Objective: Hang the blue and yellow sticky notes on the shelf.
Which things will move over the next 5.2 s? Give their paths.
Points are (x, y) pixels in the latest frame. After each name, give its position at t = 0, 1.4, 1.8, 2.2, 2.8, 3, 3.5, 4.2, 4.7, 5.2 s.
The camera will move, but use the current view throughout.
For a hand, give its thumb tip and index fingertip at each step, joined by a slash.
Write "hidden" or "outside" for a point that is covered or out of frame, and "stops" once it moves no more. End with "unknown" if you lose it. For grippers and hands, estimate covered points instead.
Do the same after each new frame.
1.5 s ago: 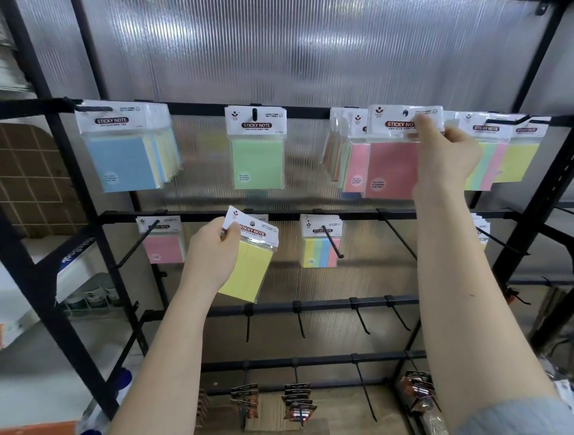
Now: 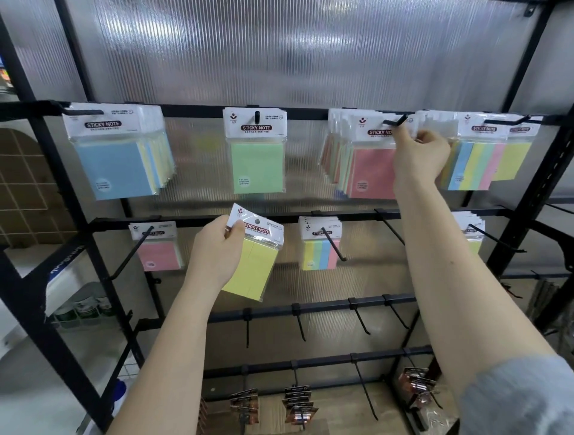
yellow sticky note pack: (251, 257) (256, 159) (257, 160) (258, 154) stops
multicolor striped sticky note pack: (320, 246) (320, 246) (320, 246) (320, 246) (321, 245) (320, 245) (323, 261) (341, 282) (336, 266) (336, 263)
green sticky note pack: hidden (247, 244) (247, 244) (247, 244) (247, 244) (247, 244) (247, 244) (244, 244) (250, 246) (249, 258)
left hand: (237, 217)/(243, 234) (245, 119)/(248, 125) (249, 123)/(251, 136) (251, 121)/(237, 125) (240, 170)/(220, 167) (236, 195)/(218, 189) (223, 223)/(212, 220) (234, 234)/(219, 229) (238, 241)/(235, 240) (232, 235)/(241, 247)
right hand: (396, 121)/(404, 140) (346, 254)/(343, 253) (354, 252)/(348, 250) (366, 253)/(351, 255) (337, 244)/(338, 242) (338, 237)/(340, 238) (333, 245)/(329, 258) (361, 257)/(351, 272) (358, 240)/(344, 249) (361, 234)/(350, 244)

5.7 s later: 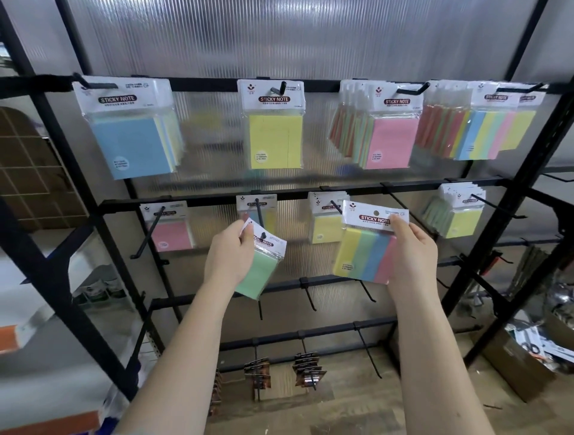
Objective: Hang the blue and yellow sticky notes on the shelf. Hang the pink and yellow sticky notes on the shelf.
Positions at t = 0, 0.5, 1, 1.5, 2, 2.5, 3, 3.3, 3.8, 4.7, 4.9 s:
multicolor striped sticky note pack: (370, 244) (427, 244) (523, 182) (524, 125) (499, 126) (486, 126) stops
green sticky note pack: (257, 263) (301, 259) (380, 246) (398, 221) (400, 212) (398, 213) (384, 237) (346, 244) (200, 228) (343, 231) (367, 232)
left hand: (246, 224)/(245, 243) (290, 213)/(286, 235) (366, 197)/(364, 221) (394, 175)/(386, 198) (401, 169)/(393, 189) (397, 168)/(395, 187) (368, 186)/(367, 209) (320, 192)/(318, 219) (172, 176)/(173, 206) (333, 178)/(328, 205) (355, 179)/(346, 206)
right hand: (391, 214)/(381, 224) (455, 211)/(441, 223) (551, 140)/(541, 151) (552, 85)/(544, 103) (519, 87)/(523, 109) (514, 95)/(526, 101) (495, 175)/(487, 168) (425, 215)/(422, 215) (307, 228)/(300, 225) (448, 246)/(444, 233) (470, 240)/(464, 226)

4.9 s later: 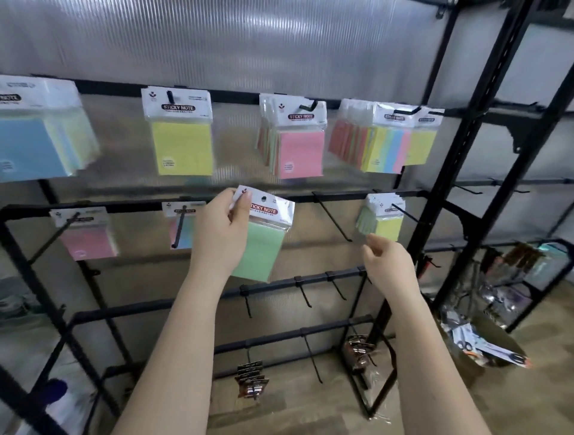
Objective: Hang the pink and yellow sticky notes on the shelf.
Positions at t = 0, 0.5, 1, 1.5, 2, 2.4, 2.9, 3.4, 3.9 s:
green sticky note pack: (259, 238) (246, 232) (256, 222) (299, 218) (362, 227) (325, 228) (290, 230) (206, 239) (108, 230)
left hand: (246, 187)/(243, 213) (228, 180)/(228, 211) (240, 173)/(237, 203) (292, 175)/(292, 192) (348, 187)/(352, 203) (299, 185)/(300, 208) (261, 181)/(265, 200) (165, 185)/(170, 210) (64, 166)/(79, 195)
right hand: (369, 245)/(368, 232) (356, 237)/(355, 236) (362, 233)/(364, 221) (393, 237)/(393, 225) (418, 210)/(408, 201) (389, 211)/(376, 201) (365, 211)/(355, 200) (296, 195)/(288, 186) (205, 117)/(214, 124)

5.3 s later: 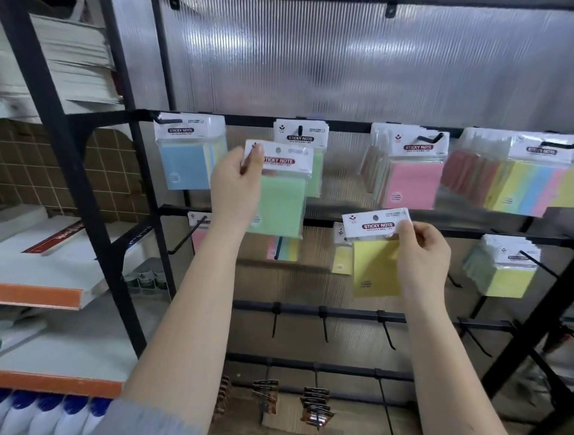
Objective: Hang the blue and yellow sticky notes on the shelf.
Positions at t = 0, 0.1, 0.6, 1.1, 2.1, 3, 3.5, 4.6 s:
yellow sticky note pack: (378, 255) (381, 252) (391, 255) (387, 250) (511, 287) outside outside outside
green sticky note pack: (279, 192) (287, 177) (301, 163) (300, 163) stops
left hand: (256, 141)/(255, 171) (270, 128)/(264, 163) (291, 120)/(291, 142) (292, 132)/(288, 149) (350, 219)/(356, 224) (487, 247)/(486, 244) (487, 233)/(487, 232) (453, 238)/(455, 237)
right hand: (405, 220)/(395, 229) (409, 217)/(398, 226) (419, 219)/(406, 227) (416, 216)/(404, 225) (563, 257)/(539, 264) outside outside (547, 274)/(555, 280)

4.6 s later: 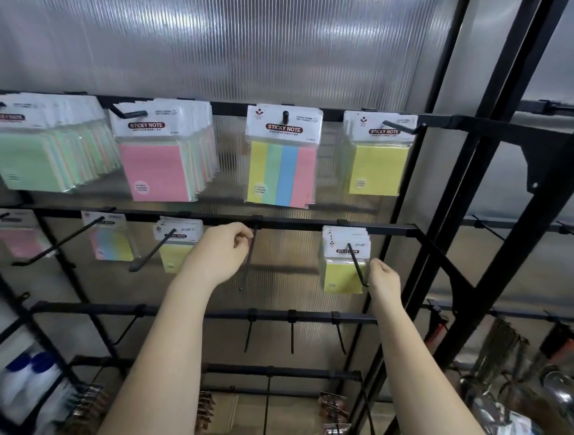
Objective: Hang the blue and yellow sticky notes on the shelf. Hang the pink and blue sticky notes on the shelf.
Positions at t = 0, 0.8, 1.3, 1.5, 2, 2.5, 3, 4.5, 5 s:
yellow sticky note pack: (344, 266) (364, 297) (405, 310) (420, 311) (438, 310) (450, 302) (431, 261) (374, 161) (376, 164)
green sticky note pack: hidden (341, 264) (341, 264) (345, 263) (349, 276) (356, 302) (319, 288) (252, 251) (198, 267)
left hand: (241, 233)/(253, 231) (251, 237)/(263, 235) (323, 255)/(316, 247) (332, 266)/(335, 263) (348, 260)/(346, 263) (343, 267)/(344, 290) (313, 247)/(312, 268) (230, 212)/(236, 234) (158, 229)/(172, 256)
right hand: (373, 268)/(371, 275) (378, 271)/(372, 290) (428, 264)/(419, 292) (451, 266)/(437, 293) (465, 267)/(450, 280) (498, 266)/(466, 278) (488, 231)/(446, 239) (402, 129)/(414, 133) (368, 204)/(368, 205)

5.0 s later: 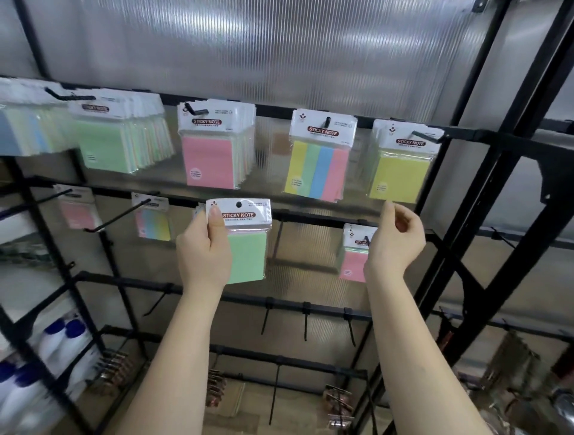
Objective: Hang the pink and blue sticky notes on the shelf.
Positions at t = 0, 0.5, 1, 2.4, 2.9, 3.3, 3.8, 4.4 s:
green sticky note pack: (241, 243) (99, 217) (33, 149) (107, 137) (114, 137) stops
yellow sticky note pack: (213, 233) (213, 233) (213, 233) (213, 233) (213, 233) (213, 234) (208, 238) (190, 261)
left hand: (214, 207)/(221, 232) (73, 172)/(64, 206) (7, 98)/outside (90, 99)/(67, 115) (73, 117)/(70, 118) (68, 176)/(79, 177) (70, 184)/(83, 184) (86, 194)/(99, 197)
right hand: (391, 203)/(390, 204) (236, 224)/(219, 224) (173, 236)/(160, 236) (204, 231)/(201, 225) (212, 239)/(223, 232) (216, 232)/(228, 228) (216, 221)/(215, 231) (206, 239)/(195, 250)

